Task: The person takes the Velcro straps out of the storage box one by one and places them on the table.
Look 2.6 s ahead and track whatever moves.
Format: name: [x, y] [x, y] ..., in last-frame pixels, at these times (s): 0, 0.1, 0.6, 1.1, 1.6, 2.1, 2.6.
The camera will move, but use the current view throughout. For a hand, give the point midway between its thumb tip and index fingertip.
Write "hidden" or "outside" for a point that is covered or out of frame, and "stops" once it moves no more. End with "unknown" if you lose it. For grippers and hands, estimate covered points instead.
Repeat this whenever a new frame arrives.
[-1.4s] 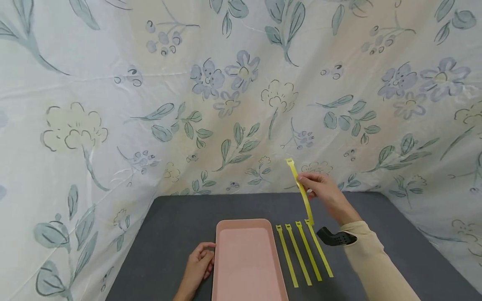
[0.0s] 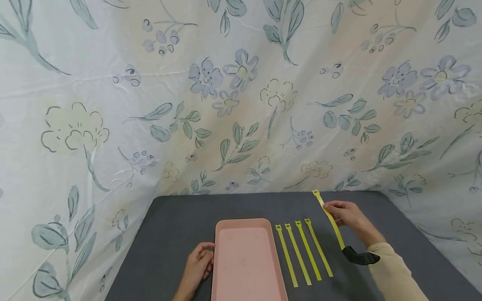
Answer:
yellow Velcro strap: [331, 219] [331, 223] [332, 233] [331, 240] [330, 242] [330, 242] hidden
right hand: [326, 208] [326, 211] [327, 222] [328, 232] stops

